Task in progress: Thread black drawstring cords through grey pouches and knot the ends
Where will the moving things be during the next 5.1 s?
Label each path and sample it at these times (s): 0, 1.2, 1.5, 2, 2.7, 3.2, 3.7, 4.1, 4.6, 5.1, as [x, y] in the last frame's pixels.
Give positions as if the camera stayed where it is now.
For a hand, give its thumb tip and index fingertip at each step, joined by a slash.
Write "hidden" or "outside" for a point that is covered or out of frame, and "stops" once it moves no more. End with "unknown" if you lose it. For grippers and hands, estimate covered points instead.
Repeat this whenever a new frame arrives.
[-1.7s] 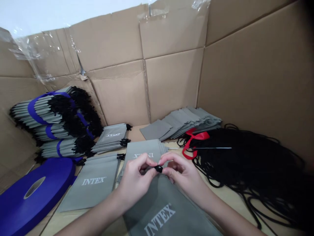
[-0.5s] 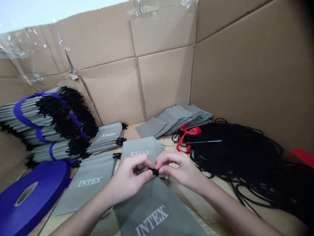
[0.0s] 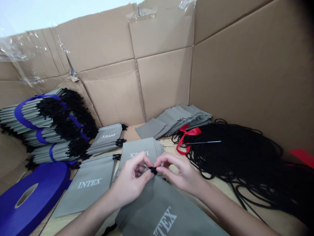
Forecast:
grey INTEX pouch with black drawstring: [157, 211] [151, 207] [144, 211] [148, 211] [148, 209] [152, 207] [150, 208] [148, 209] [143, 211] [137, 215]
left hand: [157, 169]/[151, 170] [151, 161]/[152, 160] [152, 165]/[150, 159] [152, 161]/[155, 163] [153, 158]/[153, 160] [154, 158]/[147, 165] [155, 159]/[151, 166] [156, 162]/[152, 167] [156, 163]/[153, 169] [153, 163]/[146, 170]
right hand: [157, 169]/[156, 169] [157, 155]/[156, 158] [155, 155]/[156, 160] [157, 153]/[161, 157] [158, 151]/[153, 155] [156, 154]/[153, 155] [157, 155]/[156, 163] [159, 154]/[158, 163] [155, 160]/[150, 152] [153, 166]/[156, 166]

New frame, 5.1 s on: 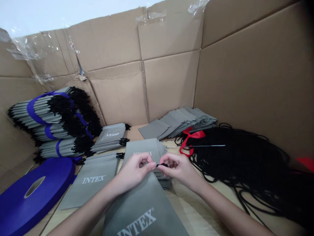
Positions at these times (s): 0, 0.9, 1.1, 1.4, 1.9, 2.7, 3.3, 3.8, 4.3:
grey INTEX pouch with black drawstring: [141, 211] [145, 208] [140, 211] [138, 210] [141, 206] [135, 209] [140, 214] [140, 210] [123, 212]
left hand: [158, 163]/[150, 169] [159, 162]/[158, 173] [162, 165]/[159, 173] [162, 169]/[159, 178] [160, 163]/[158, 174] [159, 162]/[158, 173] [160, 164]/[157, 174] [158, 166]/[158, 176] [154, 163]/[151, 174]
right hand: [157, 166]/[160, 166] [159, 162]/[165, 175] [157, 165]/[169, 179] [161, 162]/[173, 180] [163, 157]/[174, 174] [172, 145]/[166, 165] [159, 158]/[166, 169] [163, 158]/[176, 166] [157, 162]/[157, 163]

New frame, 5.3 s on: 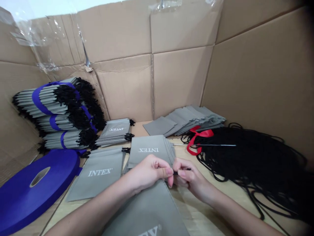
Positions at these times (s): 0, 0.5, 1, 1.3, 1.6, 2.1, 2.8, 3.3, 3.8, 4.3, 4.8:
grey INTEX pouch with black drawstring: [147, 216] [147, 211] [128, 204] [68, 182] [101, 177] [102, 170] [99, 170] stops
black drawstring cord: hidden hidden hidden hidden hidden hidden hidden [201, 158] [170, 170] [151, 158] [144, 170]
left hand: [180, 170]/[171, 186] [165, 156]/[164, 168] [153, 141]/[155, 151] [100, 120]/[107, 129] [122, 147]/[124, 140] [107, 158]/[111, 146] [168, 165]/[167, 167] [171, 180]/[171, 168] [174, 154]/[190, 171] [127, 121]/[124, 126] [136, 122]/[137, 137]
right hand: [177, 171]/[178, 176] [181, 157]/[184, 168] [174, 158]/[178, 183] [172, 159]/[174, 179] [173, 159]/[174, 175] [164, 169]/[157, 159] [169, 157]/[166, 158] [200, 163]/[207, 167] [179, 178]/[176, 175] [196, 188]/[189, 185] [192, 171]/[188, 168]

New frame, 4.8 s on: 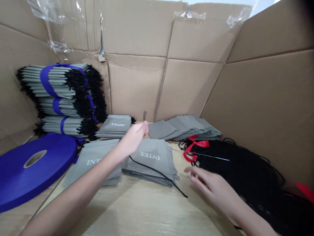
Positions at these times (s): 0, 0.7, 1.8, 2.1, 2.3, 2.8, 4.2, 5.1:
black drawstring cord: [150, 168] [165, 175] [166, 173] [167, 174] stops
long metal threading needle: [210, 156] [217, 162] [195, 162] stops
left hand: [147, 121]/[146, 135] [158, 151]/[160, 153] [162, 150]/[163, 153] [163, 149]/[163, 153] [163, 149]/[163, 152] [163, 149]/[163, 151] [159, 146]/[161, 149] [163, 145]/[161, 150]
right hand: [190, 175]/[186, 172] [177, 148]/[177, 151] [170, 151]/[167, 148] [172, 149]/[169, 147] [172, 149]/[169, 147] [170, 151]/[167, 149] [170, 153]/[163, 148] [170, 152]/[169, 153]

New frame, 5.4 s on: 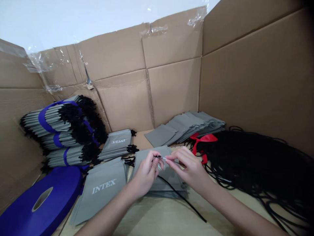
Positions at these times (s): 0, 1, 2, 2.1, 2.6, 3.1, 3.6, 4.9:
black drawstring cord: [173, 188] [172, 186] [172, 187] [172, 187] [174, 188] [174, 188] [174, 189] [183, 202]
long metal threading needle: [199, 167] [199, 168] [198, 170] [197, 170] [196, 170] [199, 171] [197, 171] [189, 171]
left hand: [160, 157]/[162, 159] [155, 152]/[158, 155] [159, 155]/[159, 160] [159, 155]/[159, 160] [160, 159]/[156, 165] [158, 156]/[161, 166] [162, 163]/[156, 171] [169, 163]/[166, 170]
right hand: [169, 160]/[168, 162] [169, 159]/[169, 160] [167, 162]/[167, 163] [167, 162]/[167, 164] [166, 166]/[165, 167] [167, 163]/[166, 165] [166, 166]/[167, 168] [163, 172]/[159, 169]

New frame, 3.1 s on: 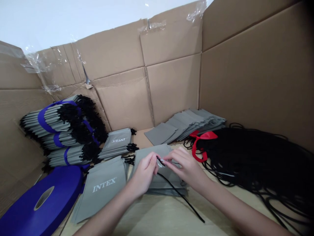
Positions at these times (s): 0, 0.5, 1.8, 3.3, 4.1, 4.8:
black drawstring cord: [173, 186] [173, 187] [182, 199] [203, 197] [202, 195] [205, 197]
long metal threading needle: [198, 168] [196, 168] [188, 169] [205, 167] stops
left hand: [157, 154]/[160, 164] [161, 161]/[155, 169] [168, 160]/[165, 167] [173, 181]/[177, 181] [176, 190]/[179, 181] [167, 189]/[177, 182]
right hand: [165, 161]/[165, 162] [165, 164]/[166, 166] [162, 170]/[158, 167] [186, 180]/[181, 181] stops

